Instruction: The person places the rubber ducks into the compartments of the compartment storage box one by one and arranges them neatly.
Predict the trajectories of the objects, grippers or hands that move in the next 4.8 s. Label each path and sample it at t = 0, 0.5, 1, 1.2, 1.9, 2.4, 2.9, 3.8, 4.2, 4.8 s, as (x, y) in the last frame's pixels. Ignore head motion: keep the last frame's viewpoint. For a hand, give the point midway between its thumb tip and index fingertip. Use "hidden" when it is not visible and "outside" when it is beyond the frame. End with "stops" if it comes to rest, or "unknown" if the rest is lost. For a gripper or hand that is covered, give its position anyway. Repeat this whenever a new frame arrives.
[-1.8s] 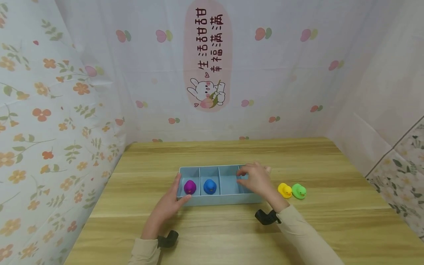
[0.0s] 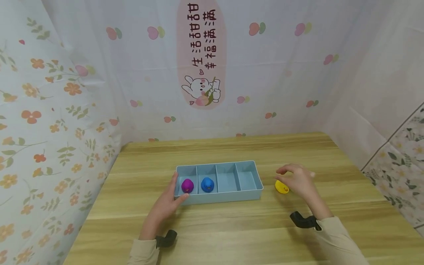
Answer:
green rubber duck: (296, 187) (296, 187) (296, 187) (296, 187) (296, 186) (297, 186) (297, 184) (290, 175) (281, 172) (267, 169)
right hand: (280, 175) (292, 178) (300, 180) (300, 181) (298, 186) (299, 186) (300, 185) (295, 177) (285, 174) (271, 170)

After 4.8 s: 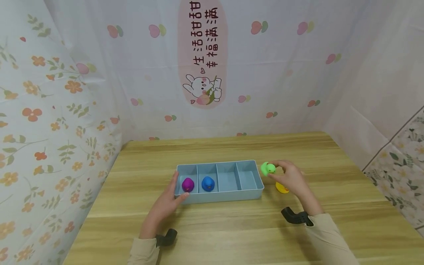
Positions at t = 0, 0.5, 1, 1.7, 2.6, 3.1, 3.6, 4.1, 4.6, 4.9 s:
green rubber duck: (268, 169) (253, 169) (242, 170) (231, 174) (226, 181) stops
right hand: (272, 170) (256, 171) (245, 172) (234, 177) (228, 184) (229, 184) (228, 184) (231, 179) (243, 175) (251, 174)

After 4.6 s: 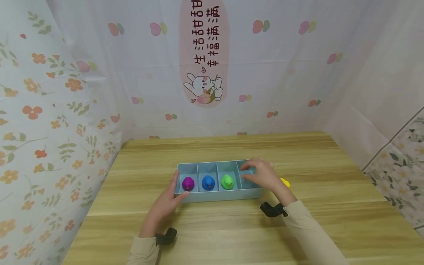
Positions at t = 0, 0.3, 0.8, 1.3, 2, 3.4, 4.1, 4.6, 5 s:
yellow rubber duck: (285, 183) (285, 183) (285, 183) (285, 183) (283, 185) (281, 179) (271, 170) (255, 169) (248, 173)
right hand: (243, 174) (251, 174) (264, 173) (276, 174) (285, 182) (285, 179) (275, 172) (258, 171) (251, 175)

